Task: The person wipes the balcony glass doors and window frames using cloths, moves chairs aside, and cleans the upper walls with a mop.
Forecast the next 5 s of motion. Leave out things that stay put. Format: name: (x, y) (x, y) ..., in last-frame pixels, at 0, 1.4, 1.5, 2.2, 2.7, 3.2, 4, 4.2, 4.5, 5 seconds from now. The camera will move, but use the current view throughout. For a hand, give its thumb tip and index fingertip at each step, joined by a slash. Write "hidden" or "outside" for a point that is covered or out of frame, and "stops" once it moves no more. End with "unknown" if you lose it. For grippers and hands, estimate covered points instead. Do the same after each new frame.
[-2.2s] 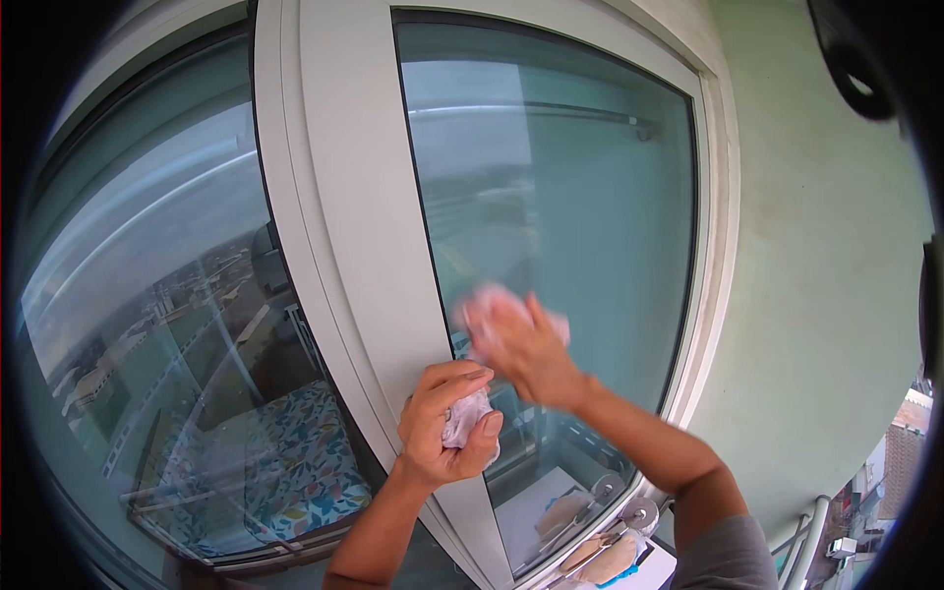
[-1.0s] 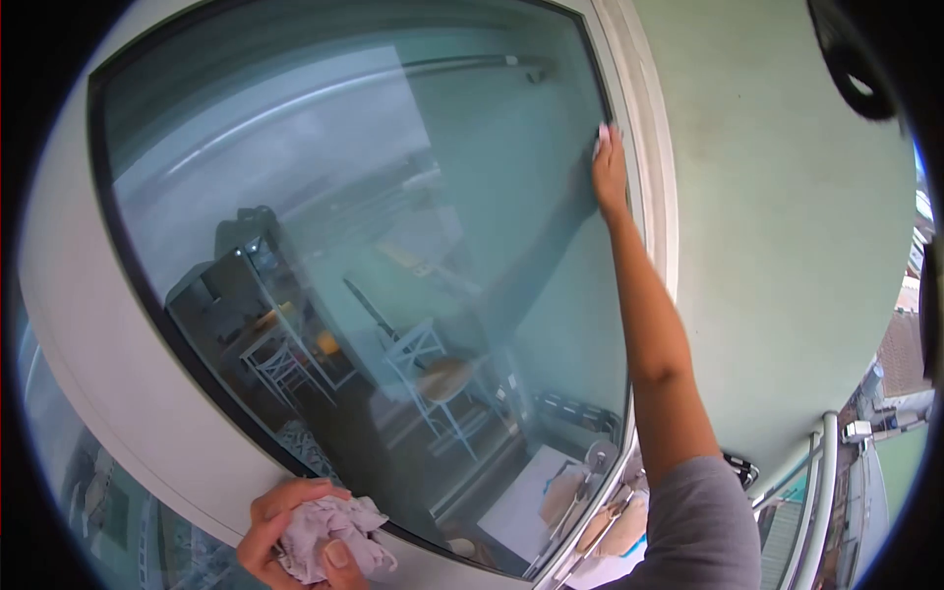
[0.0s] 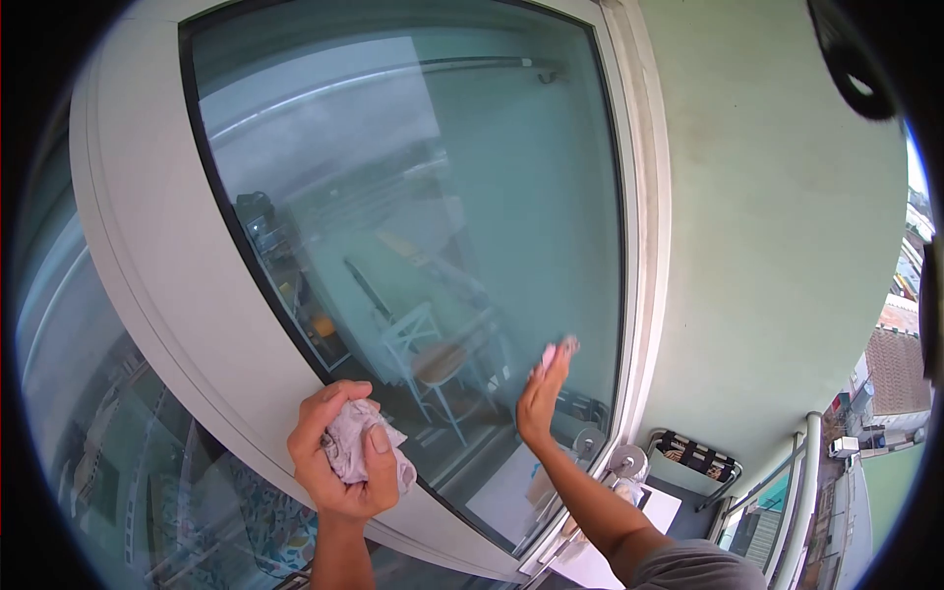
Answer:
crumpled pale lilac cloth: (361, 442) (342, 442) (340, 441) (353, 476) (373, 462) (419, 425) (448, 514) (450, 514) (452, 512) (444, 521)
small pink cloth: (556, 353) (447, 419) (437, 431) (411, 405) (379, 8) (603, 167) (475, 301) (565, 388) (549, 466) (506, 495)
left hand: (371, 427)/(329, 388) (351, 421)/(311, 390) (353, 418)/(313, 387) (358, 452)/(320, 428) (372, 458)/(331, 428) (416, 417)/(370, 389) (425, 512)/(399, 488) (439, 509)/(409, 491) (442, 504)/(415, 485) (436, 508)/(393, 495)
right hand: (537, 368)/(557, 342) (455, 443)/(417, 451) (454, 442)/(414, 447) (416, 450)/(380, 433) (387, 30)/outside (606, 170)/(604, 158) (473, 338)/(496, 291) (563, 394)/(579, 373) (544, 471)/(556, 463) (491, 505)/(508, 484)

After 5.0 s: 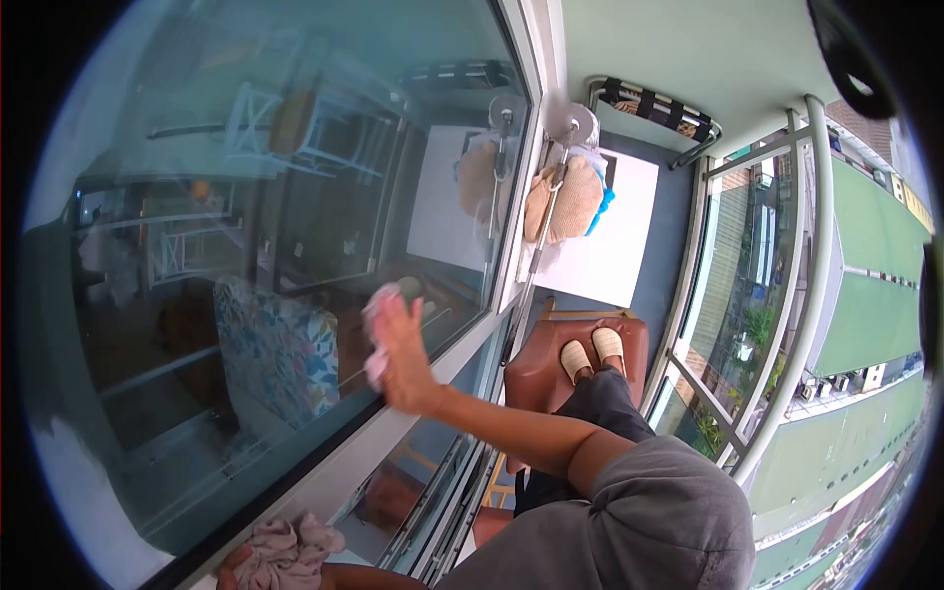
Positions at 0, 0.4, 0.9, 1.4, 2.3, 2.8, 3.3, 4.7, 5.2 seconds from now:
crumpled pale lilac cloth: (288, 552) hidden hidden hidden (514, 362) (503, 383) (330, 464) (337, 475) (338, 480)
small pink cloth: (381, 332) (488, 269) (493, 252) (498, 234) hidden hidden hidden hidden hidden
string mop with metal handle: (533, 268) (533, 268) (533, 268) (533, 268) (533, 263) (595, 216) (696, 106) (683, 113) (719, 177)
left hand: outside (242, 537)/(194, 550) unknown
right hand: (371, 364)/(372, 313) (486, 264)/(492, 259) unknown

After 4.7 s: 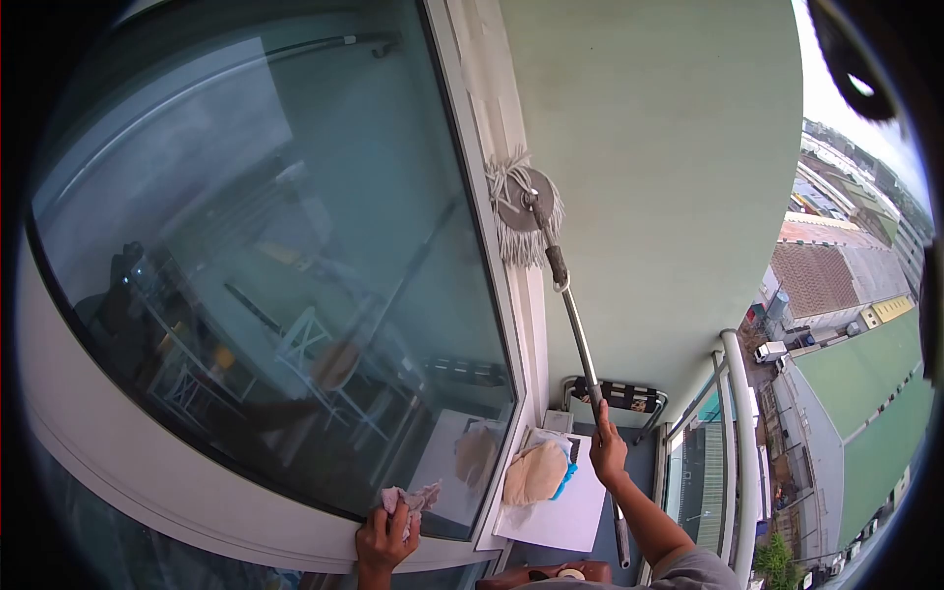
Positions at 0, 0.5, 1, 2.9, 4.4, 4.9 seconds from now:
crumpled pale lilac cloth: (410, 503) (410, 505) (411, 505) (409, 495) (395, 509) (375, 512)
string mop with metal handle: (594, 392) (617, 424) (600, 210) (541, 5) (509, 105) hidden
left hand: (413, 518)/(403, 502) (412, 516)/(403, 502) (413, 519)/(403, 505) (417, 522)/(406, 504) (387, 515)/(385, 506) (414, 522)/(402, 516)
right hand: (597, 433)/(606, 400) (625, 466)/(638, 438) (602, 243)/(619, 217) (539, 9)/(545, 1) (515, 123)/(525, 100) unknown

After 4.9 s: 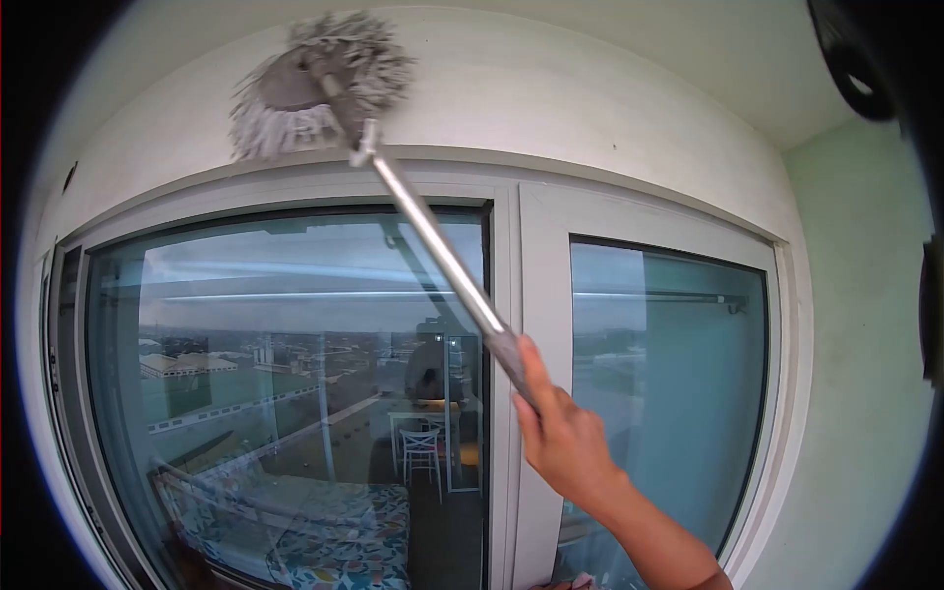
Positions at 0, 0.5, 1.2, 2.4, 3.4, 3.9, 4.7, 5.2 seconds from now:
crumpled pale lilac cloth: (575, 583) (571, 579) (587, 580) (586, 571) (664, 541) (714, 486) (759, 376) (727, 404)
string mop with metal handle: (506, 354) (346, 189) (817, 398) (814, 314) (818, 314) (750, 465) (804, 334) (813, 313)
left hand: outside outside outside/(582, 581) (582, 579)/(585, 570) (662, 527)/(676, 519) (746, 453)/(740, 450) (787, 310)/(769, 329) (758, 338)/(745, 353)
right hand: (520, 403)/(533, 338) (318, 184)/(303, 142) (815, 423)/(823, 402) (809, 294)/(812, 285) (810, 297)/(811, 303) (737, 487)/(772, 450) (794, 435)/(815, 395) (807, 381)/(824, 344)

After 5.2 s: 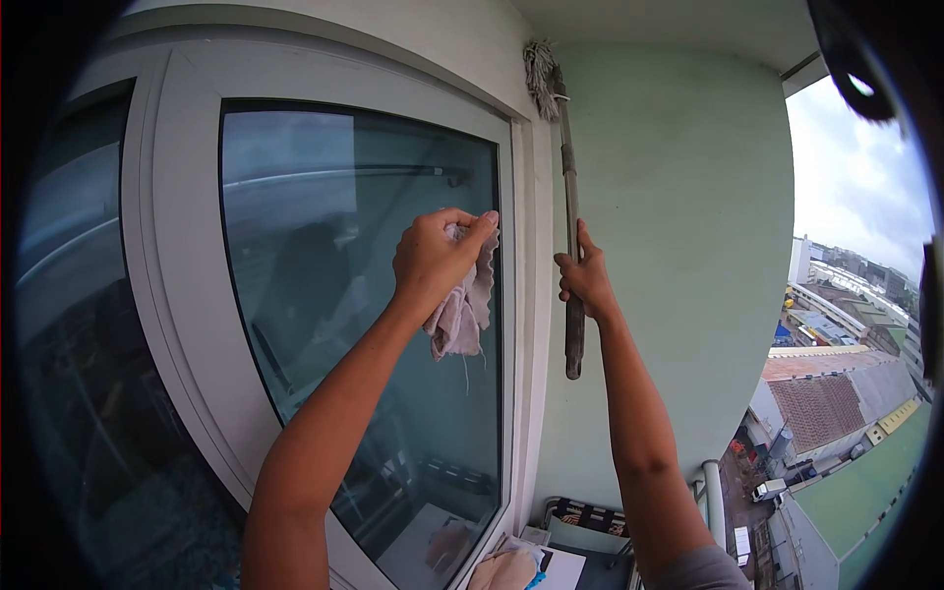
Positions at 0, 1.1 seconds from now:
crumpled pale lilac cloth: (462, 299) (128, 426)
string mop with metal handle: (569, 192) (151, 396)
left hand: (497, 217)/(477, 235) (100, 315)/(115, 354)
right hand: (564, 263)/(582, 225) (337, 571)/(314, 560)

